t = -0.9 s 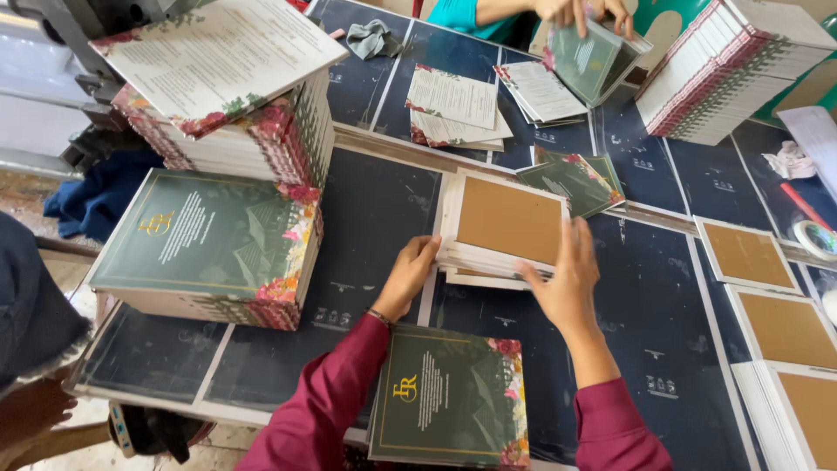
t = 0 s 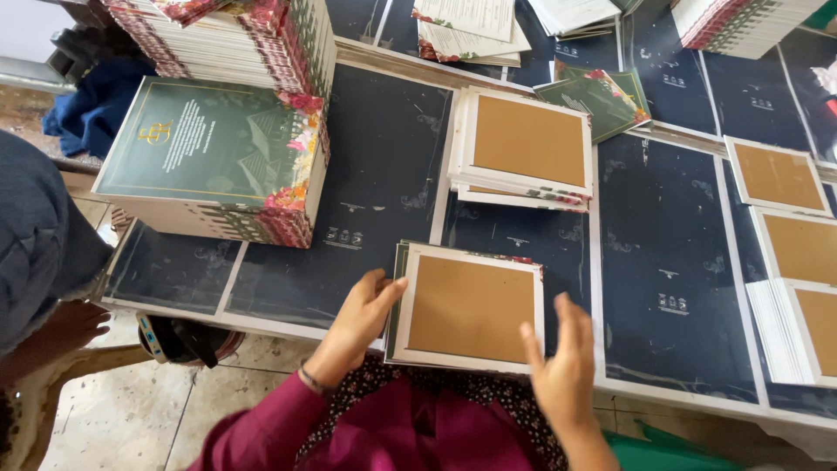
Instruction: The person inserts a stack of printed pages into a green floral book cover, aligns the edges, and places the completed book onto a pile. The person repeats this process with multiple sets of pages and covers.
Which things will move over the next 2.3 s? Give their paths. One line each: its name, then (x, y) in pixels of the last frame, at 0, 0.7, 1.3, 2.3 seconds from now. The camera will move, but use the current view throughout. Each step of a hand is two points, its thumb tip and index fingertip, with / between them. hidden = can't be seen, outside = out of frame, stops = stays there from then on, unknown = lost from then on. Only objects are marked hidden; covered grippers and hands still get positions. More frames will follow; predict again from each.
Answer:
stack of green floral book covers: (466, 304) (508, 295) (499, 299) (447, 300)
white-edged brown cover board: (471, 309) (505, 318) (493, 319) (446, 301)
left hand: (403, 279)/(394, 277) (431, 289)/(440, 251) (448, 294)/(441, 267) (352, 272)/(331, 267)
right hand: (524, 331)/(547, 303) (567, 338)/(569, 322) (527, 332)/(532, 305) (584, 148)/(578, 134)

